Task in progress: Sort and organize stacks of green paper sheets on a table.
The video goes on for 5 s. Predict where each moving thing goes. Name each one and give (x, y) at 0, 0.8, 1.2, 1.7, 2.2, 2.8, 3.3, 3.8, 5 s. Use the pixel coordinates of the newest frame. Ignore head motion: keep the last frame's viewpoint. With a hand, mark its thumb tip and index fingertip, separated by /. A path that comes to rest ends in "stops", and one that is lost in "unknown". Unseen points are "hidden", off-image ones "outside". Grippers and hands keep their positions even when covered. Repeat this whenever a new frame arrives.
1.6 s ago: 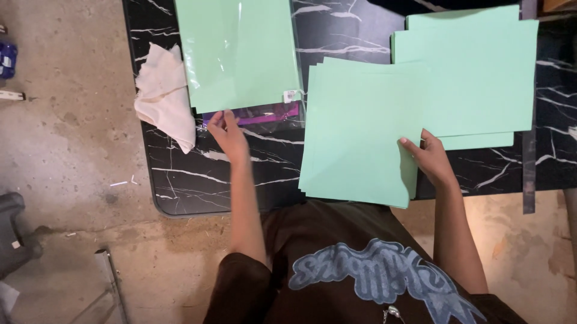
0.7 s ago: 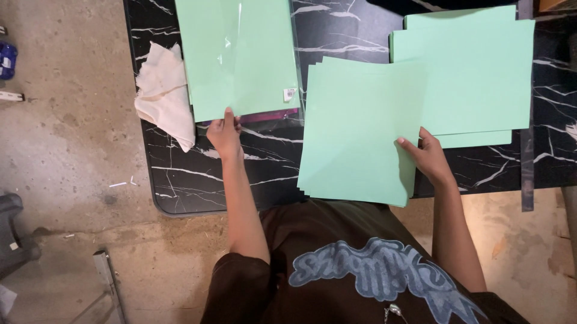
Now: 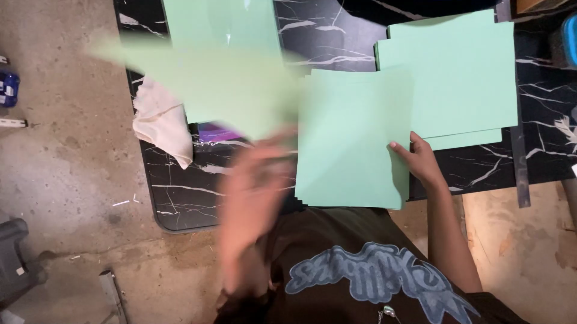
green paper sheet: (221, 83) (352, 138) (352, 138) (352, 138) (352, 138) (352, 138) hidden hidden hidden
green paper sheet: hidden (225, 55) (228, 52) (227, 74) (228, 65) (212, 152) (343, 127) (349, 136) (349, 136)
green paper sheet: hidden hidden hidden hidden hidden hidden (226, 67) (226, 67) (146, 173)
left hand: (287, 168)/(286, 152) (272, 134)/(281, 139) (215, 104)/(227, 114) (213, 137)/(219, 138) (215, 119)/(220, 118) (152, 171)/(150, 164) (364, 177)/(351, 177) (332, 136)/(325, 124) (107, 201)/(122, 201)

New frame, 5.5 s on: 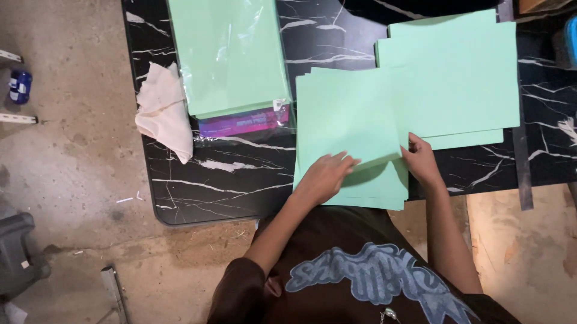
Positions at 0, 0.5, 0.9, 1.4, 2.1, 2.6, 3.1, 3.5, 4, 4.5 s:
green paper sheet: (350, 128) (350, 141) (352, 135) (352, 135) (352, 135) (352, 135) hidden hidden hidden hidden
green paper sheet: (230, 47) (230, 47) (230, 47) (231, 45) (234, 49) (224, 128) (350, 132) (367, 137) (357, 142) (357, 142)
left hand: (350, 170)/(355, 161) (350, 203)/(346, 188) (210, 114)/(210, 113) (201, 106)/(216, 112) (217, 106)/(222, 110) (187, 161)/(181, 150) (363, 180)/(353, 176) (375, 189)/(365, 184) (243, 123)/(236, 117) (224, 100)/(231, 108)
right hand: (395, 144)/(394, 138) (406, 135)/(400, 143) (391, 142)/(393, 137) (393, 141)/(394, 138) (395, 140)/(396, 140) (396, 140)/(396, 137) (394, 142)/(395, 136) (426, 124)/(412, 123) (384, 138)/(396, 147) (387, 135)/(398, 149)

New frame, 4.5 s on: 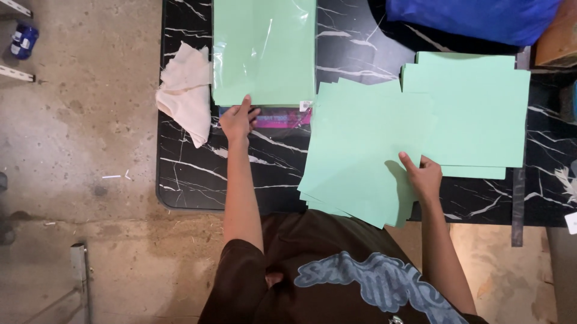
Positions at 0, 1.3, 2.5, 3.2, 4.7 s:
green paper sheet: (264, 40) (281, 137) (365, 153) (365, 153) hidden
green paper sheet: hidden hidden (263, 52) (260, 85) (362, 164)
left hand: (248, 96)/(251, 105) (324, 179)/(328, 161) (240, 95)/(231, 106) (219, 127)/(212, 120) (395, 229)/(394, 223)

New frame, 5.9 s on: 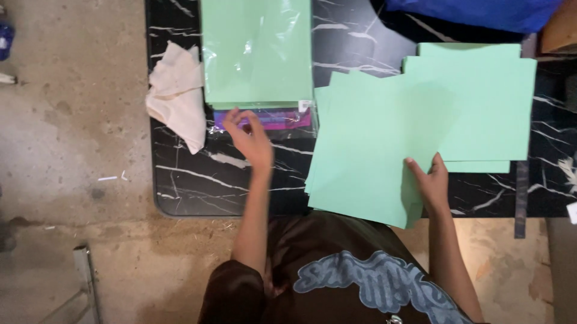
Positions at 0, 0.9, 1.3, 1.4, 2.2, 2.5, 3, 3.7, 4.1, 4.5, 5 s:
green paper sheet: (258, 40) (259, 58) (233, 141) (191, 170) (367, 145) (372, 147) stops
green paper sheet: hidden hidden hidden (263, 36) (263, 36) (263, 36) (259, 38) (259, 44) (259, 48) (259, 52) (257, 76)
left hand: (253, 115)/(245, 111) (232, 119)/(240, 122) (172, 181)/(179, 181) (119, 183)/(142, 192) (382, 218)/(391, 211) (328, 132)/(321, 113) (235, 88)/(242, 106) (237, 102)/(242, 107) (239, 99)/(241, 105) (242, 106)/(223, 102) (235, 134)/(214, 119)

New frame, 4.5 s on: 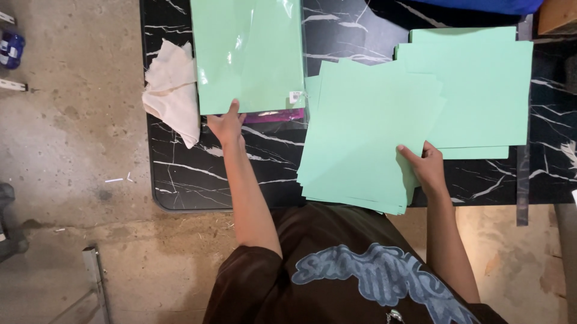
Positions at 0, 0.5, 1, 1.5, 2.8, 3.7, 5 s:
green paper sheet: (249, 47) (248, 71) (156, 139) (370, 124) (368, 135) stops
green paper sheet: hidden hidden (257, 48) (257, 48) (244, 57) (244, 85) (251, 49)
left hand: (236, 102)/(218, 100) (230, 130)/(210, 116) (148, 182)/(141, 173) (367, 173)/(372, 169) (224, 114)/(231, 120) (208, 138)/(216, 140) (228, 102)/(226, 100)

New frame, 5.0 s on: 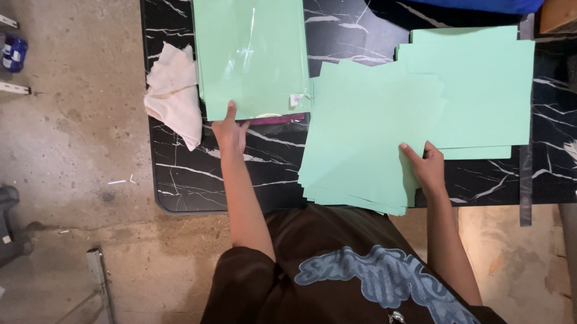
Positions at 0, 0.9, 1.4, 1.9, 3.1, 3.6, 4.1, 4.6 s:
green paper sheet: (253, 50) (222, 178) (353, 121) (371, 132) (371, 132) hidden hidden hidden
green paper sheet: hidden (248, 40) (248, 40) (248, 40) (216, 146) (350, 140) (365, 132) (368, 134)
left hand: (230, 103)/(228, 101) (164, 197)/(155, 164) (369, 189)/(387, 170) (333, 136)/(327, 114) (137, 161)/(139, 157) (403, 210)/(403, 200) (376, 198)/(389, 180) (232, 91)/(226, 98)
right hand: (402, 146)/(406, 148) (403, 145)/(407, 147) (413, 139)/(409, 151) (398, 144)/(404, 147) (401, 145)/(406, 151) (403, 145)/(405, 145) (406, 138)/(406, 151) (397, 142)/(405, 149)

